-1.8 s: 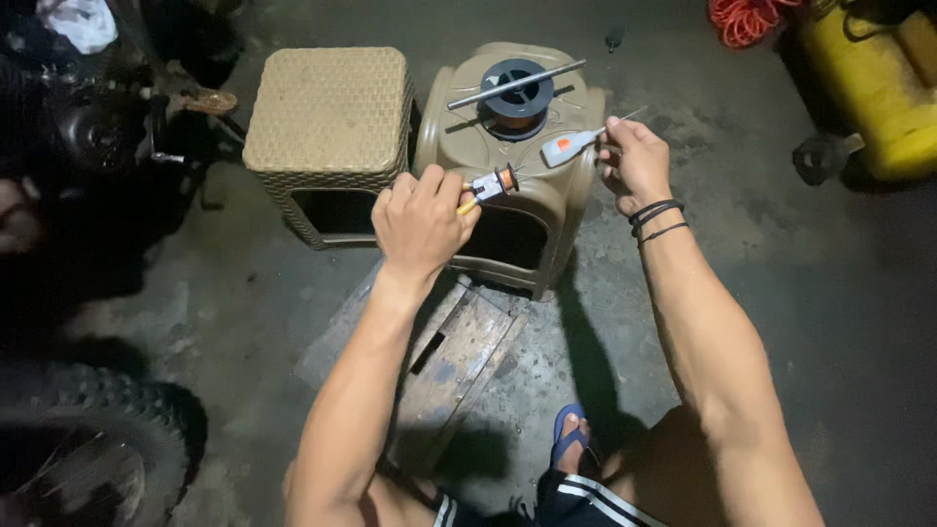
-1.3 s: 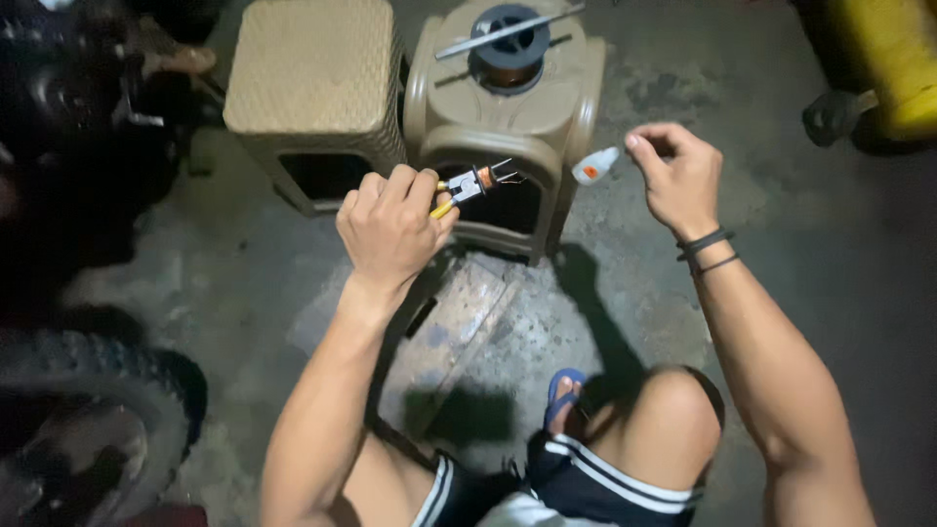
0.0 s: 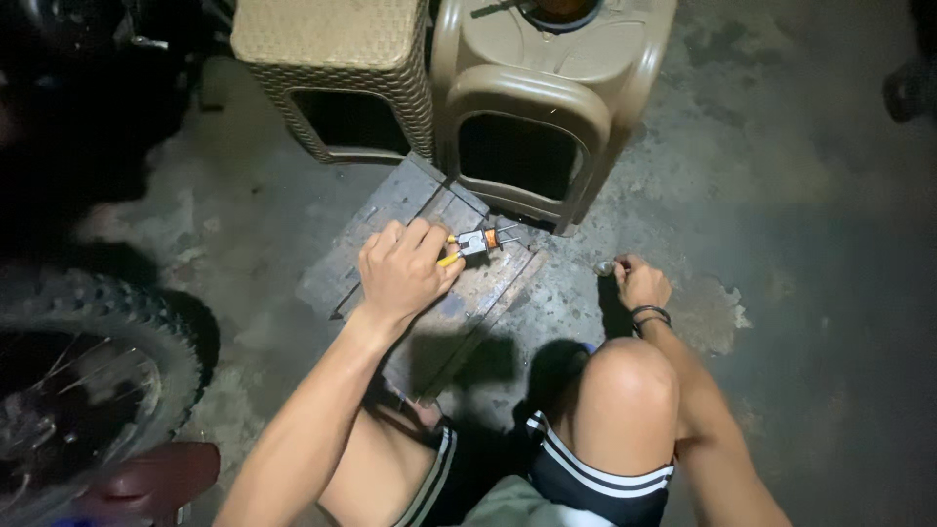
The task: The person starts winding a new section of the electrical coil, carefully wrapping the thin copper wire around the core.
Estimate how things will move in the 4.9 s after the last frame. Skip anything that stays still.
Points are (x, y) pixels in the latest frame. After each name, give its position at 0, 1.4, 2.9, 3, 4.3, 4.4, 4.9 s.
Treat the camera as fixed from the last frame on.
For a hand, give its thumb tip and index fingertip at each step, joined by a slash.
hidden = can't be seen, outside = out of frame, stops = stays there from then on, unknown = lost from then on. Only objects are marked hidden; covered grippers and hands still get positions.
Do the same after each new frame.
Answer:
yellow-handled pliers: (463, 246) (454, 265) (441, 276) (445, 282) (455, 331) (451, 321) (432, 295)
small copper coil on black bobbin: (490, 240) (486, 254) (474, 263) (479, 269) (493, 322) (487, 310) (465, 279)
thin copper wire strand: hidden (509, 234) (501, 291) (500, 294) (495, 282) (490, 284) (488, 315)
left hand: (455, 248)/(439, 245) (445, 268)/(430, 267) (429, 279)/(413, 282) (433, 283)/(419, 286) (430, 331)/(423, 320) (431, 317)/(420, 311) (421, 302)/(406, 293)
right hand: (617, 266)/(620, 265) (498, 297)/(497, 239) (524, 311)/(508, 295) (526, 306)/(509, 293) (494, 274)/(488, 278) (492, 285)/(486, 292) (501, 333)/(501, 322)

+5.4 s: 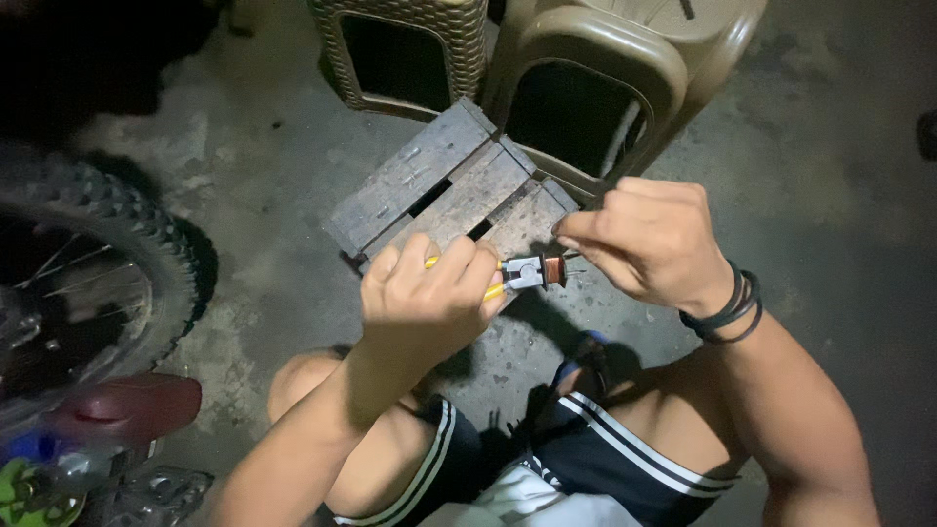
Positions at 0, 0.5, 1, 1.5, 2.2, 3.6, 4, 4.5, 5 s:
yellow-handled pliers: (509, 275) (513, 288) (507, 275) (488, 249) (514, 293) (522, 290) (511, 271) (525, 292) (520, 288)
small copper coil on black bobbin: (552, 271) (557, 283) (551, 268) (528, 238) (561, 289) (570, 287) (556, 262) (570, 286) (566, 282)
thin copper wire strand: (555, 240) (557, 238) (549, 242) (538, 273) (557, 253) (575, 263) (559, 287) (582, 272) (571, 256)
left hand: (495, 268)/(474, 259) (486, 281)/(475, 273) (488, 276)/(469, 264) (474, 256)/(455, 243) (489, 288)/(472, 277) (508, 282)/(491, 272) (501, 275)/(478, 258) (484, 281)/(484, 284) (501, 285)/(480, 272)
right hand: (564, 236)/(560, 236) (565, 227)/(555, 234) (556, 234)/(544, 241) (550, 289)/(545, 280) (569, 248)/(548, 248) (576, 278)/(567, 273) (567, 293)/(569, 294) (595, 280)/(592, 276) (572, 278)/(562, 279)

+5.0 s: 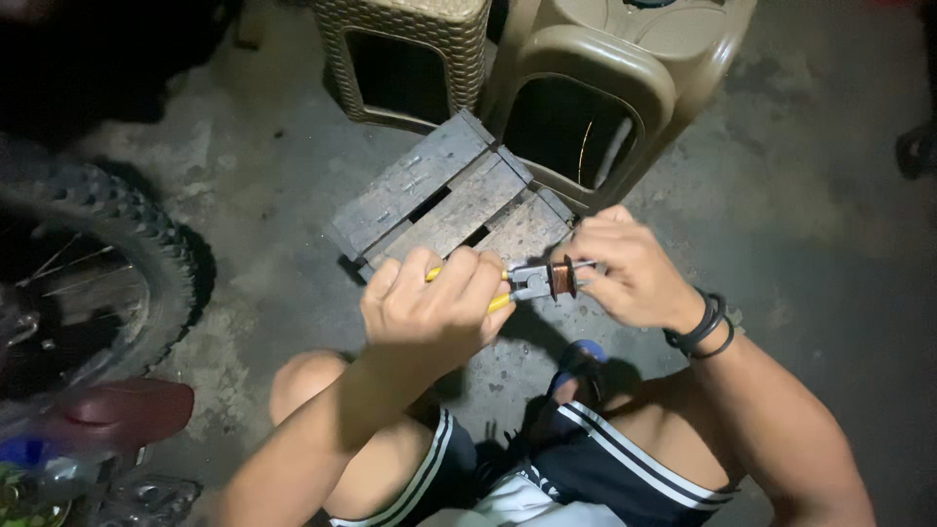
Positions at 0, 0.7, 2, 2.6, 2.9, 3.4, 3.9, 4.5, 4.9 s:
yellow-handled pliers: (517, 284) (521, 292) (523, 298) (497, 262) (517, 292) (501, 266) (515, 276) (516, 278) (510, 257)
small copper coil on black bobbin: (561, 278) (564, 288) (566, 293) (535, 253) (559, 286) (542, 257) (556, 269) (559, 272) (552, 247)
thin copper wire strand: (565, 256) (569, 263) (566, 249) (553, 290) (565, 257) (549, 278) (576, 264) (558, 249) (565, 292)
left hand: (498, 281)/(479, 269) (507, 292)/(482, 278) (500, 289)/(484, 279) (488, 263)/(465, 255) (506, 291)/(480, 277) (493, 265)/(471, 253) (502, 277)/(481, 268) (495, 279)/(481, 267) (497, 265)/(476, 247)
right hand: (566, 276)/(557, 279) (588, 265)/(576, 260) (573, 242)/(563, 245) (566, 300)/(561, 292) (582, 263)/(569, 249) (553, 281)/(559, 284) (598, 270)/(582, 265) (565, 253)/(549, 256) (574, 299)/(570, 295)

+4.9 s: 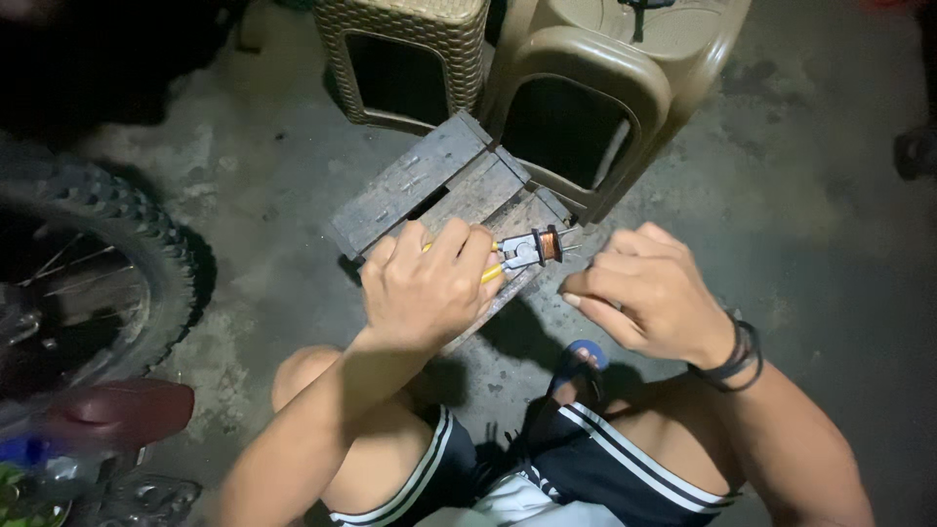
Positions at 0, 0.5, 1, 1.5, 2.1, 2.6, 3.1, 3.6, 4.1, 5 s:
yellow-handled pliers: (507, 255) (522, 282) (512, 266) (513, 250) (525, 290) (506, 247) (514, 251) (531, 284) (523, 273) (521, 268)
small copper coil on black bobbin: (548, 244) (565, 278) (553, 259) (553, 243) (567, 288) (546, 238) (553, 243) (574, 280) (565, 266) (562, 261)
thin copper wire strand: (561, 290) (575, 251) (565, 255) (571, 280) (570, 240) (552, 270) (578, 277) (583, 250) (574, 244) (578, 269)
left hand: (493, 262)/(473, 245) (508, 278)/(490, 270) (498, 266)/(478, 256) (502, 254)/(478, 247) (515, 290)/(493, 276) (493, 250)/(470, 245) (501, 251)/(480, 246) (520, 290)/(499, 276) (506, 272)/(488, 268) (509, 269)/(492, 264)
right hand: (569, 296)/(566, 293) (591, 255)/(577, 247) (564, 257)/(557, 267) (579, 285)/(572, 282) (574, 232)/(565, 233) (557, 276)/(561, 277) (594, 296)/(584, 283) (599, 250)/(583, 245) (569, 259)/(564, 266) (595, 271)/(590, 272)

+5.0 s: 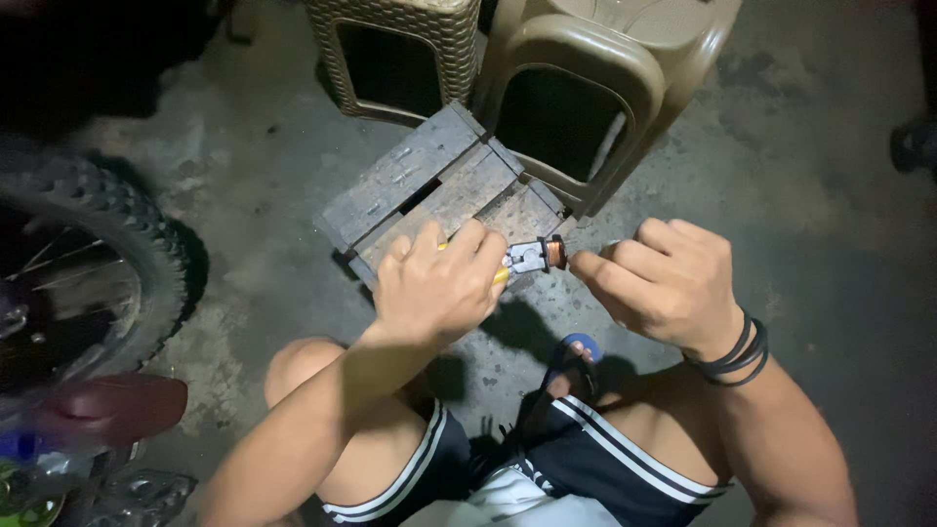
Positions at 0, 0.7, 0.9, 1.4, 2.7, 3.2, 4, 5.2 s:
yellow-handled pliers: (512, 261) (518, 277) (512, 263) (497, 231) (521, 287) (523, 287) (497, 237) (504, 258)
small copper coil on black bobbin: (553, 253) (562, 274) (557, 259) (535, 221) (565, 285) (566, 286) (536, 226) (546, 250)
thin copper wire strand: (570, 262) (559, 247) (564, 242) (549, 270) (562, 231) (581, 217) (541, 261) (560, 243)
left hand: (500, 261)/(483, 256) (510, 277)/(491, 265) (493, 267)/(479, 258) (479, 227)/(462, 235) (508, 279)/(491, 273) (501, 275)/(490, 274) (482, 240)/(461, 239) (489, 262)/(471, 253)
right hand: (586, 263)/(581, 264) (568, 247)/(558, 247) (567, 247)/(574, 256) (557, 282)/(558, 275) (566, 224)/(554, 227) (592, 208)/(587, 214) (546, 261)/(544, 264) (558, 244)/(560, 259)

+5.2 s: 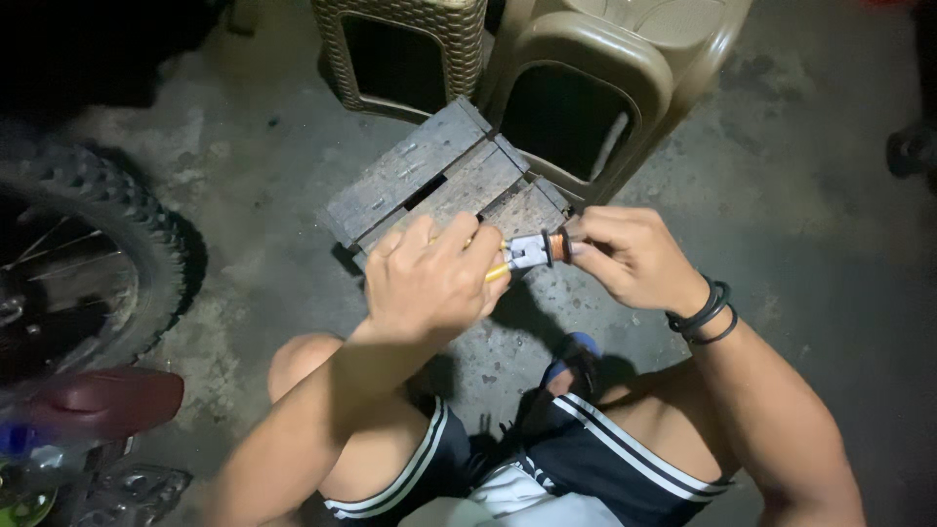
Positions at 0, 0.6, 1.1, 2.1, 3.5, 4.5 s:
yellow-handled pliers: (514, 255) (516, 246) (527, 275) (509, 243) (532, 278) (506, 238)
small copper coil on black bobbin: (556, 247) (558, 239) (571, 273) (550, 234) (577, 277) (547, 229)
thin copper wire strand: (568, 240) (572, 274) (577, 238) (569, 266) (588, 208) (561, 272)
left hand: (498, 258)/(480, 249) (501, 251)/(480, 250) (515, 274)/(498, 263) (493, 245)/(474, 242) (516, 265)/(498, 264) (489, 238)/(471, 235)
right hand: (566, 241)/(568, 257) (585, 279)/(576, 278) (588, 237)/(578, 231) (583, 280)/(574, 270) (596, 198)/(591, 202) (571, 277)/(567, 275)

